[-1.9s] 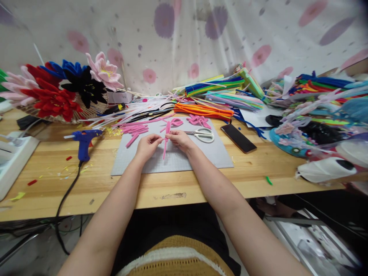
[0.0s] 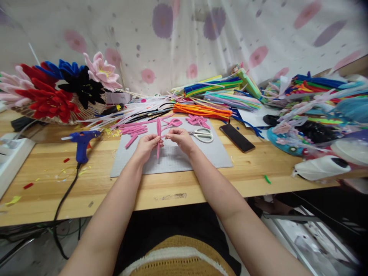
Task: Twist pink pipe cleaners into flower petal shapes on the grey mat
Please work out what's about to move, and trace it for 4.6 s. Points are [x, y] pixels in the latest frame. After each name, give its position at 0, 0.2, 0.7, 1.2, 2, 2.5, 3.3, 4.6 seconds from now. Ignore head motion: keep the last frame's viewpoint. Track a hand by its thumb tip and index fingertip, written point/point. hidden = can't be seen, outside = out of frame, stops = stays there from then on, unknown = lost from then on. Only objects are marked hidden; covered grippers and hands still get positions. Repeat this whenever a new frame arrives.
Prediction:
pink pipe cleaner petal piece: [159, 139] [159, 139] [162, 140] [164, 138] [164, 141] [164, 142] [166, 138] [162, 136]
left hand: [164, 136]/[161, 139] [164, 137]/[162, 140] [167, 140]/[165, 143] [169, 141]/[167, 141] [167, 143]/[166, 142] [167, 143]/[169, 143] [167, 142]/[170, 142] [163, 138]/[163, 140]
right hand: [165, 135]/[168, 138] [165, 135]/[167, 138] [161, 137]/[164, 139] [160, 136]/[167, 139] [161, 139]/[167, 140] [162, 139]/[165, 140] [169, 138]/[164, 131] [163, 140]/[163, 142]

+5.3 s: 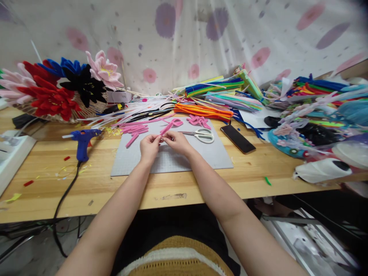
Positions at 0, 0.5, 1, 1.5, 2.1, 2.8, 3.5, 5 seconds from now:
left hand: [162, 135]/[162, 137] [160, 133]/[159, 136] [168, 141]/[164, 141] [167, 140]/[167, 143] [166, 139]/[166, 140] [161, 133]/[157, 132] [166, 136]/[164, 138] [175, 147]/[172, 145]
right hand: [163, 139]/[163, 142] [161, 137]/[163, 142] [163, 135]/[166, 135] [165, 139]/[166, 138] [164, 136]/[165, 137] [165, 131]/[170, 134] [163, 134]/[165, 138] [164, 138]/[169, 139]

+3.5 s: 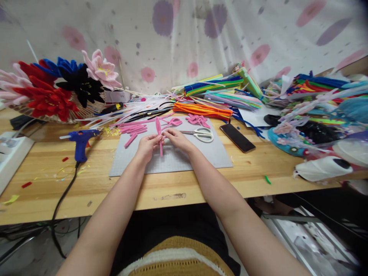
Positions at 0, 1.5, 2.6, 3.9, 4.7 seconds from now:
left hand: [165, 136]/[163, 138] [173, 146]/[171, 145] [163, 137]/[164, 137] [169, 139]/[167, 139] [162, 133]/[164, 137]

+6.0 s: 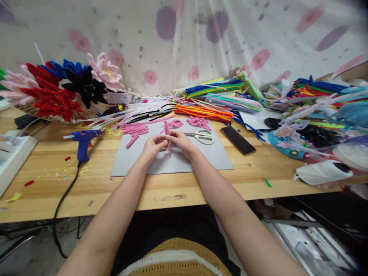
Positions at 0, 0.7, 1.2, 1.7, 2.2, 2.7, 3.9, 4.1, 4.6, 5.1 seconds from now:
pink pipe cleaner petal piece: [168, 138] [157, 139] [157, 136] [159, 135] [162, 141] [169, 145] [164, 142] [162, 141] [159, 136] [159, 136]
left hand: [169, 140]/[166, 138] [160, 132]/[159, 138] [155, 128]/[158, 134] [163, 137]/[159, 134] [162, 141]/[160, 143] [169, 148]/[163, 153] [164, 139]/[162, 144] [162, 138]/[160, 143] [162, 137]/[160, 138] [163, 137]/[160, 140]
right hand: [164, 137]/[168, 139] [161, 139]/[164, 143] [163, 138]/[164, 142] [160, 141]/[160, 140] [165, 137]/[170, 142] [168, 138]/[174, 144] [163, 138]/[169, 146] [162, 137]/[166, 146] [162, 140]/[163, 141] [162, 140]/[163, 142]

